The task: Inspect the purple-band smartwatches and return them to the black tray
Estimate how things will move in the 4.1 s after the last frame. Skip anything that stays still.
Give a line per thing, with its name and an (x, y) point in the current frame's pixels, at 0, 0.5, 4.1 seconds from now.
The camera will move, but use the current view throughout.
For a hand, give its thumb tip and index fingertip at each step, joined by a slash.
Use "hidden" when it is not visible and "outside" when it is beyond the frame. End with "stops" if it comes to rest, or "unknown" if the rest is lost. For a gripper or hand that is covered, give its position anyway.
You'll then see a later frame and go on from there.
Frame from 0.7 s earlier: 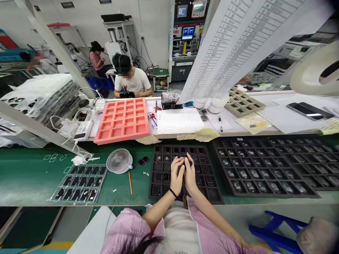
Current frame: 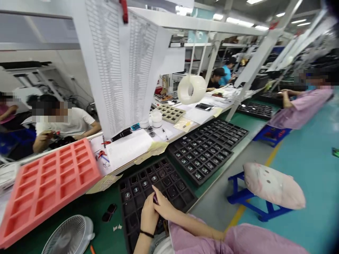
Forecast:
purple smartwatch body: (156, 199) (158, 206) (162, 208)
left hand: (154, 206)/(156, 193) (163, 209)/(159, 198) (152, 215)/(150, 212)
right hand: (153, 206)/(151, 186) (158, 208)/(155, 207) (159, 214)/(159, 210)

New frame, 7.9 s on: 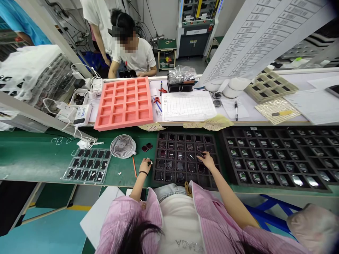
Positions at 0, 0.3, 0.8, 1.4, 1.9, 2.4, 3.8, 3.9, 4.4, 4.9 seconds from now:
purple smartwatch body: (201, 157) (201, 158) (194, 153) (185, 152) (184, 153) (177, 158) (182, 149) (184, 149) (186, 148) (186, 154)
left hand: (150, 165)/(151, 162) (150, 165)/(152, 163) (150, 161)/(150, 162) (181, 147)/(178, 148) (183, 149)/(181, 148) (173, 154)/(174, 150) (180, 151)/(181, 148) (181, 153)/(182, 148) (182, 155)/(185, 148) (181, 160)/(188, 148)
right hand: (198, 156)/(202, 153) (197, 157)/(201, 154) (196, 150)/(193, 149) (187, 150)/(187, 147) (187, 151)/(187, 148) (180, 155)/(178, 153) (185, 150)/(185, 145) (187, 149)/(186, 145) (188, 149)/(188, 143) (183, 154)/(187, 143)

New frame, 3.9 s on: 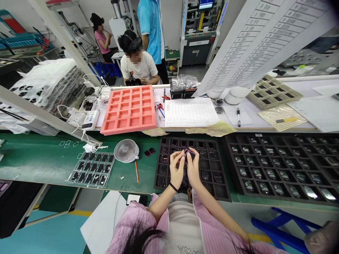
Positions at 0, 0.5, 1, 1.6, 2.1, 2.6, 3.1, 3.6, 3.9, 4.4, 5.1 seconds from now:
purple smartwatch body: (186, 154) (188, 153) (189, 159) (191, 167) (195, 174) (200, 177) (199, 180) (200, 179) (202, 175) (235, 175) (229, 171)
small black watch cover: hidden hidden hidden (184, 169) (187, 175) (187, 176) (181, 190) (192, 192) (198, 193) (210, 194) (185, 177)
left hand: (183, 157)/(184, 153) (184, 160)/(187, 153) (183, 166)/(190, 154) (190, 172)/(193, 159) (191, 178)/(199, 168) (190, 181)/(195, 167) (182, 193)/(184, 195) (189, 202)/(195, 196) (190, 201)/(195, 197) (215, 203)/(214, 196) (190, 183)/(188, 177)
right hand: (189, 154)/(189, 150) (190, 154)/(190, 149) (185, 159)/(189, 149) (192, 167)/(187, 161) (195, 178)/(192, 171) (201, 182)/(198, 173) (200, 184)/(198, 175) (201, 184)/(199, 175) (203, 178)/(199, 170) (239, 177)/(229, 170) (232, 171)/(224, 166)

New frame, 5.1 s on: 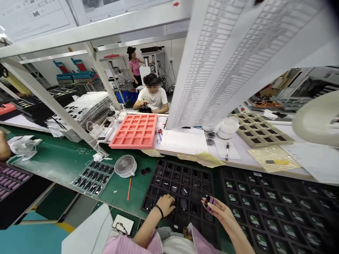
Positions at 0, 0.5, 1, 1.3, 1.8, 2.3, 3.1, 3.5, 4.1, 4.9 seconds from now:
purple smartwatch body: (210, 202) (178, 185) (200, 197) (209, 197) (198, 194) (198, 194) hidden hidden hidden hidden
small black watch cover: (173, 202) (157, 186) (192, 194) (199, 192) (186, 191) (186, 191) hidden hidden hidden hidden
orange stick tool: (129, 188) (129, 188) (129, 188) (129, 188) (129, 188) (131, 185) (140, 188) (140, 189) (148, 197) (158, 175)
purple smartwatch body: (162, 163) (162, 163) (162, 163) (162, 163) (162, 163) (162, 163) (162, 163) (162, 164) (159, 165) (160, 171)
left hand: (174, 209)/(175, 203) (157, 189)/(161, 183) (196, 201)/(199, 191) (199, 197)/(200, 189) (156, 180)/(157, 178) (131, 191)/(130, 189) (137, 188)/(140, 188) (141, 190)/(143, 193) (149, 197)/(151, 199) (159, 174)/(161, 184)
right hand: (209, 202)/(206, 197) (176, 185)/(177, 181) (198, 194)/(196, 191) (208, 190)/(206, 192) (207, 198)/(207, 193) (196, 187)/(197, 185) (170, 168)/(171, 165) (163, 164)/(165, 161) (157, 165)/(161, 165) (159, 166)/(162, 170)

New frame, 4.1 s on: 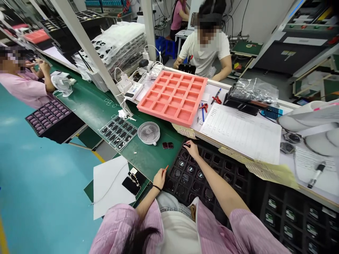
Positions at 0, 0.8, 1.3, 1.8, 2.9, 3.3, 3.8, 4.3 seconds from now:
orange stick tool: (165, 170) (190, 162) (187, 156) (168, 156) (191, 156) (191, 157) (189, 155) (169, 161)
purple smartwatch body: (186, 145) (197, 160) (193, 159) (190, 145) stops
purple smartwatch body: (198, 148) (198, 148) (198, 148) hidden (196, 154) (195, 156) (193, 156) (198, 148)
left hand: (166, 171)/(168, 173) (192, 161)/(190, 171) (191, 157)/(187, 165) (171, 156)/(167, 162) (191, 155)/(189, 162) (193, 156)/(190, 164) (195, 155)/(190, 161) (170, 161)/(169, 165)
right hand: (183, 143)/(186, 144) (195, 152)/(197, 157) (192, 152)/(190, 155) (189, 140)/(188, 141) (195, 148)/(194, 150) (194, 148)/(195, 154) (192, 151)/(191, 154) (197, 143)/(198, 142)

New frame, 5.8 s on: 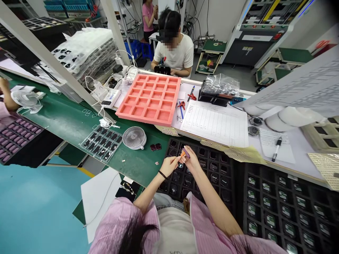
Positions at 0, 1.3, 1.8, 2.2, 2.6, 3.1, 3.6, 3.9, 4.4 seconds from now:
orange stick tool: (181, 156) hidden (156, 161) (171, 157) (185, 156) (186, 156) (184, 158) (185, 156) (169, 152)
purple smartwatch body: (186, 153) (195, 147) (193, 149) stops
purple smartwatch body: (202, 152) (202, 152) (200, 150) (198, 149) (190, 155) (193, 155) (191, 155) (190, 156) (202, 151)
right hand: (184, 147)/(185, 150) (193, 144)/(193, 144) (201, 147)/(203, 146) (198, 145)/(200, 146) (189, 148)/(187, 149) (191, 147)/(191, 151) (189, 148)/(189, 151) (188, 148)/(189, 155) (200, 147)/(199, 147)

